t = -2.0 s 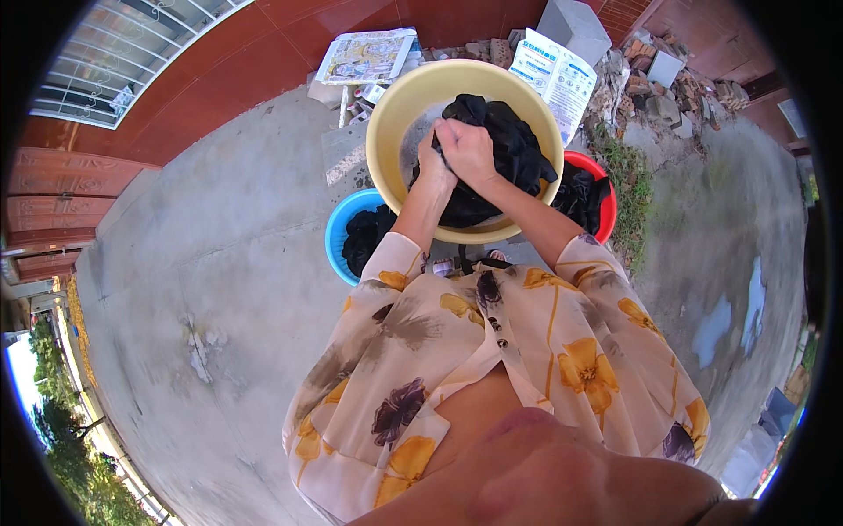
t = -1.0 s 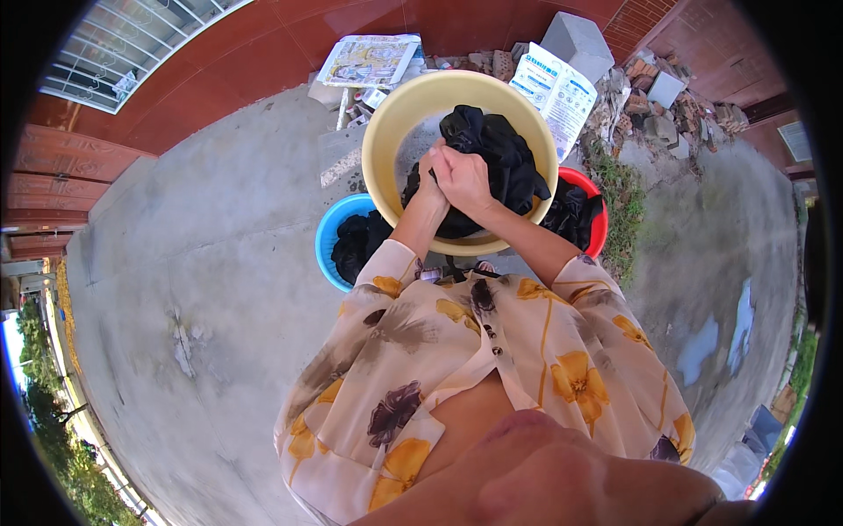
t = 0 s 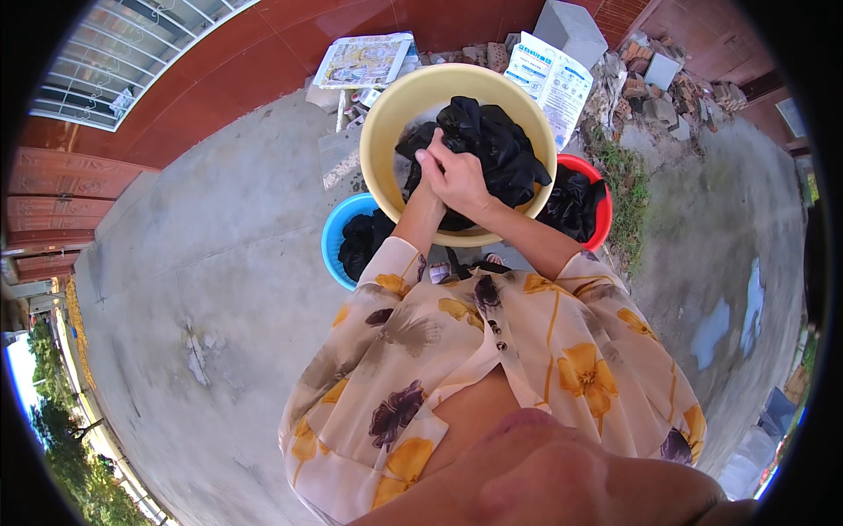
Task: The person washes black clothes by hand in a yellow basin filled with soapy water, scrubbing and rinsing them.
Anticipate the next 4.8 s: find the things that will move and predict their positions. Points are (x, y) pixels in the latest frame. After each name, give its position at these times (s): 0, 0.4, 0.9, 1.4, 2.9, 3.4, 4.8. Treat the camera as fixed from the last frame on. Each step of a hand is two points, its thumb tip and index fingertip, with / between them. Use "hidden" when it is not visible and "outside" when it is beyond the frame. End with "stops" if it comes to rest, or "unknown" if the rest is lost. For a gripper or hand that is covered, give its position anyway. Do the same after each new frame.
wet black garment: (482, 155) (479, 165) (457, 159) (470, 153) (471, 176) (468, 173) (458, 160)
left hand: (439, 133)/(454, 127) (441, 138)/(455, 135) (400, 123)/(423, 124) (436, 137)/(447, 139) (457, 147)/(437, 128) (456, 126)/(444, 135) (416, 102)/(424, 119)
right hand: (440, 133)/(445, 139) (453, 130)/(449, 124) (451, 133)/(457, 137) (445, 128)/(451, 143) (466, 142)/(479, 118) (467, 126)/(475, 122) (467, 141)/(477, 141)

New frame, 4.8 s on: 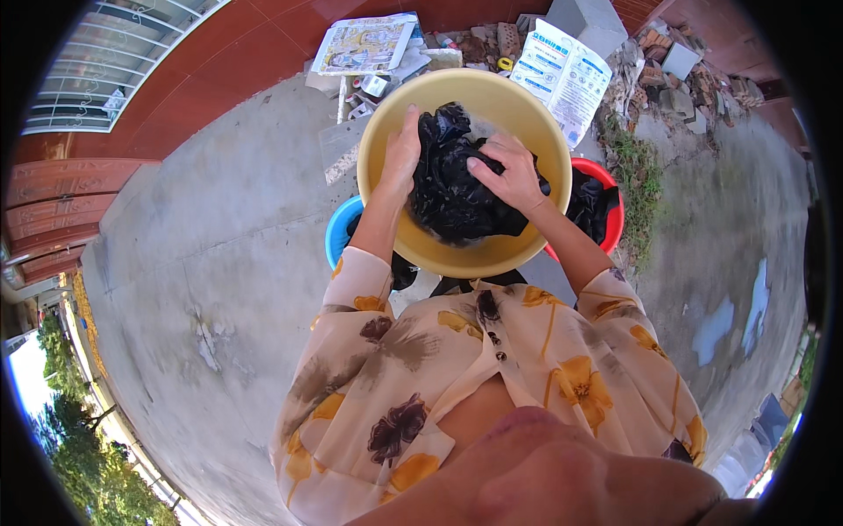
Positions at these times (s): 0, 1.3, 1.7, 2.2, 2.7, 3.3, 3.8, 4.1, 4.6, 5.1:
wet black garment: (464, 181) (467, 202) (470, 197) (467, 166) (470, 194) (466, 166) (469, 189) (475, 194) stops
left hand: (418, 115)/(428, 129) (437, 181)/(412, 144) (458, 161)/(451, 155) (415, 107)/(417, 128) (453, 185)/(446, 171) (411, 111)/(418, 118) (450, 179)/(451, 153) (458, 153)/(451, 144) (447, 179)/(432, 169) (458, 159)/(457, 140)
right hand: (474, 163)/(485, 162) (487, 186)/(491, 157) (472, 159)/(477, 141) (503, 119)/(502, 121) (475, 173)/(475, 148) (518, 117)/(508, 122) (474, 168)/(483, 140) (476, 146)/(486, 144) (475, 185)/(485, 178) (476, 158)/(486, 151)

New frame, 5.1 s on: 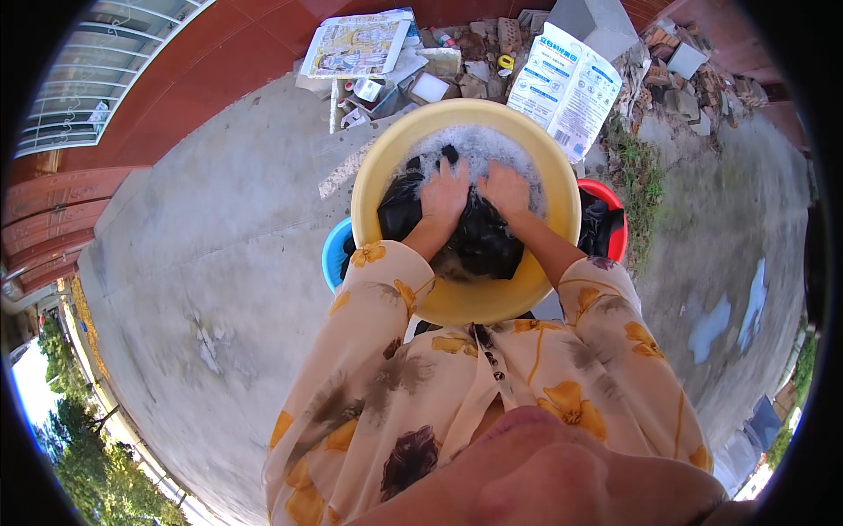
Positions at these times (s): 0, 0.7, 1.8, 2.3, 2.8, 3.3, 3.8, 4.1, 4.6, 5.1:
left hand: (459, 182)/(458, 160) (452, 226)/(455, 188) (456, 234)/(446, 189) (447, 166)/(443, 156) (470, 190)/(436, 157) (445, 178)/(440, 163) (415, 155)/(405, 149) (460, 229)/(451, 191) (460, 160)/(443, 159) (416, 195)/(393, 176)
right hand: (479, 181)/(489, 171) (480, 209)/(490, 177) (475, 215)/(477, 177) (481, 164)/(487, 157) (491, 204)/(507, 187) (467, 182)/(480, 169) (515, 153)/(519, 140) (490, 223)/(490, 179) (484, 160)/(489, 158) (528, 220)/(530, 195)

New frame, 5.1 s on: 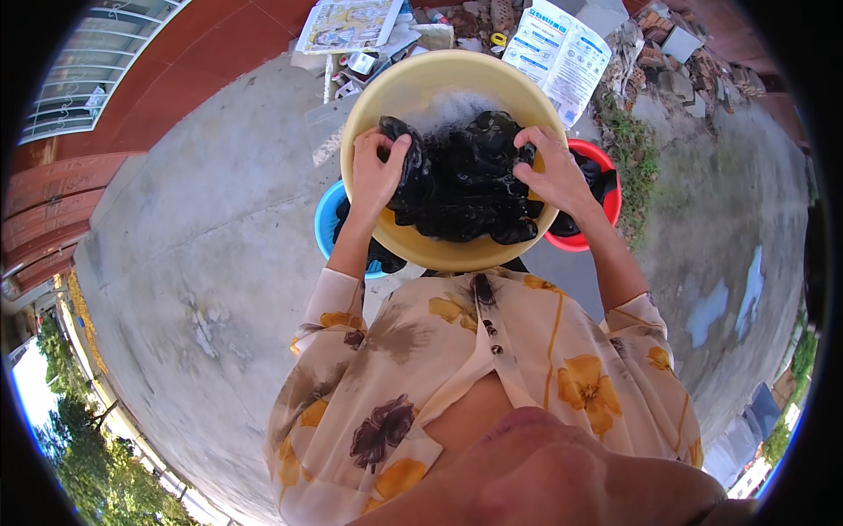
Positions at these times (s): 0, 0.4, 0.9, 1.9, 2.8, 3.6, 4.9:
wet black garment: (464, 179) (465, 187) (457, 160) (457, 163) (466, 187) (463, 177) (464, 187)
left hand: (407, 144)/(385, 129) (445, 149)/(436, 122) (393, 86)/(405, 95) (408, 94)/(417, 99) (447, 133)/(442, 117) (446, 159)/(447, 130) (450, 131)/(444, 132)
right hand: (518, 164)/(519, 142) (471, 132)/(478, 127) (502, 87)/(498, 102) (484, 84)/(489, 86) (468, 112)/(472, 109) (474, 148)/(467, 124) (473, 138)/(477, 129)

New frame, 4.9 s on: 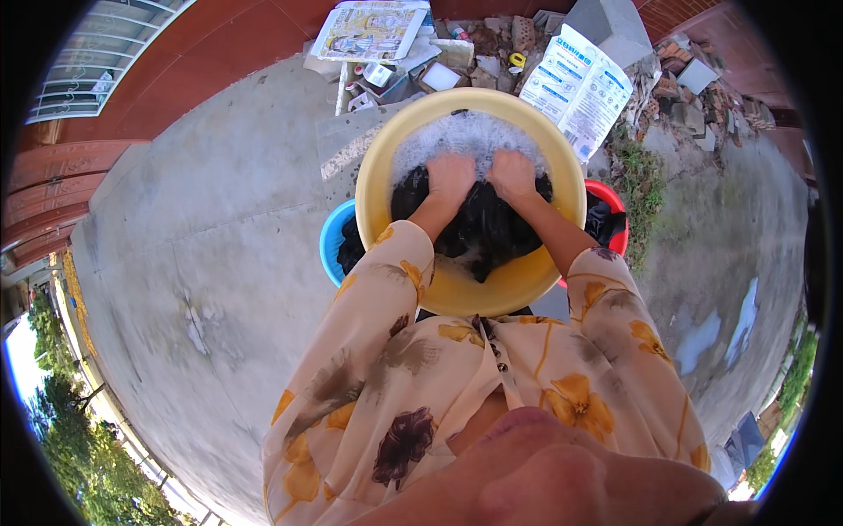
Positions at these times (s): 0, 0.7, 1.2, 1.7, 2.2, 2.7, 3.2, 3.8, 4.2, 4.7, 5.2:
wet black garment: (477, 221) (476, 210) (476, 215) (474, 215) (477, 214) (481, 215) (476, 215) (459, 196) (467, 190) (478, 197) (471, 195)
left hand: (468, 162)/(462, 161) (456, 206)/(456, 168) (462, 147)/(457, 147) (451, 219)/(439, 178) (459, 154)/(450, 147) (455, 201)/(428, 162) (460, 171)/(451, 157) (380, 141)/(408, 132) (384, 132)/(397, 125) (438, 166)/(468, 172) (442, 161)/(449, 158)
right hand: (491, 172)/(495, 162) (494, 205)/(492, 170) (486, 150)/(491, 149) (498, 219)/(505, 190) (483, 160)/(500, 152) (504, 210)/(515, 153) (487, 176)/(498, 159) (544, 184)/(541, 150) (539, 166)/(530, 149) (454, 218)/(457, 210) (470, 162)/(470, 170)

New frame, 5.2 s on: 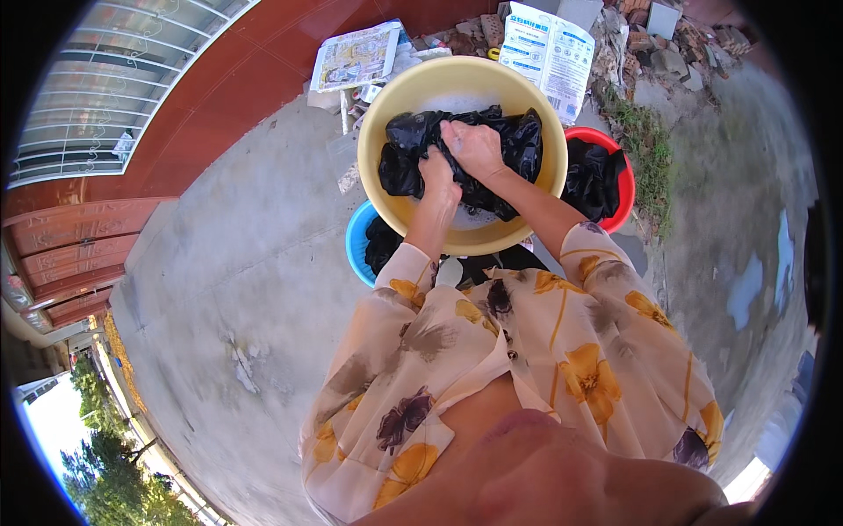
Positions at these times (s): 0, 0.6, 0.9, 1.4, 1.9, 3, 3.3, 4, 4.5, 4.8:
wet black garment: (461, 158) (464, 160) (460, 159) (458, 142) (457, 155) (461, 145) (458, 127) (458, 142) (456, 138) (453, 130)
left hand: (430, 139)/(437, 138) (430, 154)/(439, 152) (407, 134)/(425, 131) (341, 114)/(353, 106) (461, 145)/(465, 145) (380, 63)/(386, 61) (335, 58)/(354, 54) (459, 136)/(456, 137) (461, 135)/(474, 137) (464, 148)/(473, 143)
right hand: (444, 122)/(449, 131) (445, 125)/(451, 132) (489, 94)/(485, 98) (518, 71)/(506, 66) (452, 149)/(470, 156) (520, 73)/(516, 86) (527, 27)/(520, 38) (508, 131)/(497, 124) (466, 141)/(475, 152) (474, 124)/(481, 140)

